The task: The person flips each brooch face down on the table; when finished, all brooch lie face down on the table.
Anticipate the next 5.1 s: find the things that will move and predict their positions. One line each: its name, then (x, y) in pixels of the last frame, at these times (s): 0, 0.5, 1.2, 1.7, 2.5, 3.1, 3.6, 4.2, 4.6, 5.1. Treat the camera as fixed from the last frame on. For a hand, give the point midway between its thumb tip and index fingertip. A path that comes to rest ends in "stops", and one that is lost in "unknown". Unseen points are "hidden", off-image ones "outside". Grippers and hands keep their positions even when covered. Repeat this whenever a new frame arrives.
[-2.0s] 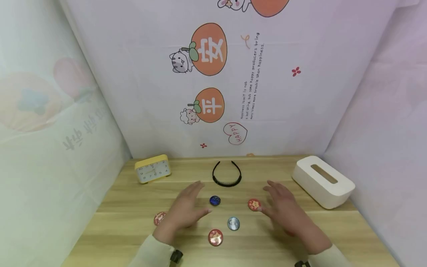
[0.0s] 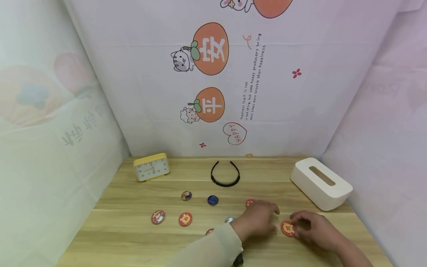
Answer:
red brooch with gold figure: (288, 228) (289, 229) (297, 233) (297, 241) (296, 240) (297, 232) (298, 227) stops
left hand: (283, 222) (289, 227) (297, 233) (298, 238) (297, 239) (301, 234) (300, 225) (302, 230) (289, 216) (259, 204)
right hand: (296, 228) (298, 232) (303, 235) (302, 235) (304, 241) (303, 233) (308, 226) (307, 232) stops

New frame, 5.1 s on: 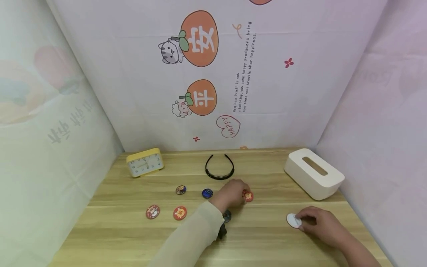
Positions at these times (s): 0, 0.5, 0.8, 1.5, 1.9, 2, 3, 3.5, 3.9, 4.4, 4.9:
red brooch with star pattern: (248, 196) (264, 215) (265, 217) (274, 219) stops
light blue brooch: (226, 216) (226, 216) (226, 216) (226, 216) (226, 216) (226, 216) (226, 216) (226, 216) (226, 216) (229, 213) (247, 216)
left hand: (253, 197) (268, 217) (268, 218) (275, 222) (276, 212) (276, 212) (277, 219) (259, 207) (231, 207) (233, 214) (250, 217)
right hand: (301, 223) (301, 221) (297, 219) (280, 220) (283, 214) (284, 215) (282, 222) stops

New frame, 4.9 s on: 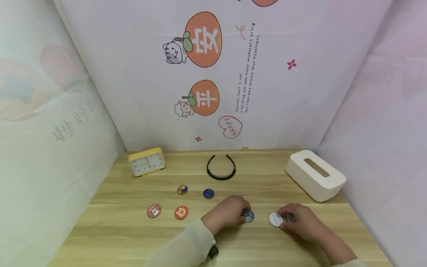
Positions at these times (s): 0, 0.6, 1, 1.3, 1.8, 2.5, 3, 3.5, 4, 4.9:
glossy dark red brooch: (207, 227) (207, 227) (207, 227) (207, 227) (207, 227) (207, 227) (207, 227) (209, 229) (228, 216) (233, 216)
left hand: (251, 217) (255, 219) (257, 216) (256, 212) (255, 213) (256, 216) (240, 220) (213, 228) (231, 216) (235, 214)
right hand: (281, 220) (259, 219) (260, 216) (261, 213) (260, 216) (260, 219) (261, 218) (261, 217) (261, 218) (240, 216)

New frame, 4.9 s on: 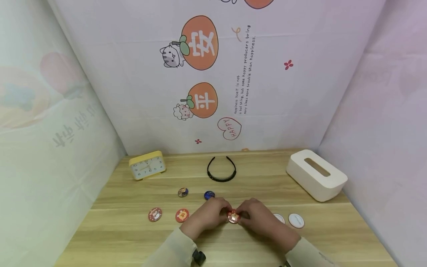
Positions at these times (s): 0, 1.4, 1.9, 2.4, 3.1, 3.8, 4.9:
dark blue brooch: (209, 195) (209, 195) (209, 195) (209, 195) (211, 211) stops
left hand: (236, 216) (237, 214) (231, 207) (213, 195) (216, 210) (217, 216) (216, 212)
right hand: (240, 218) (242, 214) (243, 215) (242, 215) (242, 215) (224, 216) (222, 211)

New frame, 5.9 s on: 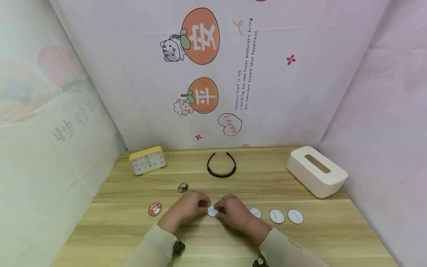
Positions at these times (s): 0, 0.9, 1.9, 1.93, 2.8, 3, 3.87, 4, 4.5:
orange-red brooch with yellow figure: hidden (186, 210) (197, 212) stops
left hand: (213, 207) (189, 211) (200, 212) (200, 211) (199, 206) (201, 207) (184, 187) (183, 185) (186, 191)
right hand: (219, 212) (219, 211) (203, 212) (203, 212) (206, 205) (205, 208) stops

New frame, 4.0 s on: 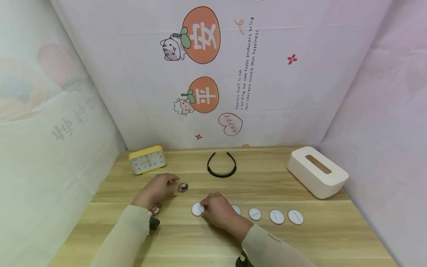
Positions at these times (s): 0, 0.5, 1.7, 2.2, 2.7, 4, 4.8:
small navy and tan brooch: (183, 188) (183, 190) (179, 208) stops
left hand: (183, 185) (186, 191) (181, 209) (181, 210) (181, 207) (179, 204) (162, 211)
right hand: (205, 210) (205, 210) (195, 210) (184, 211) (186, 206) (189, 208) (189, 208)

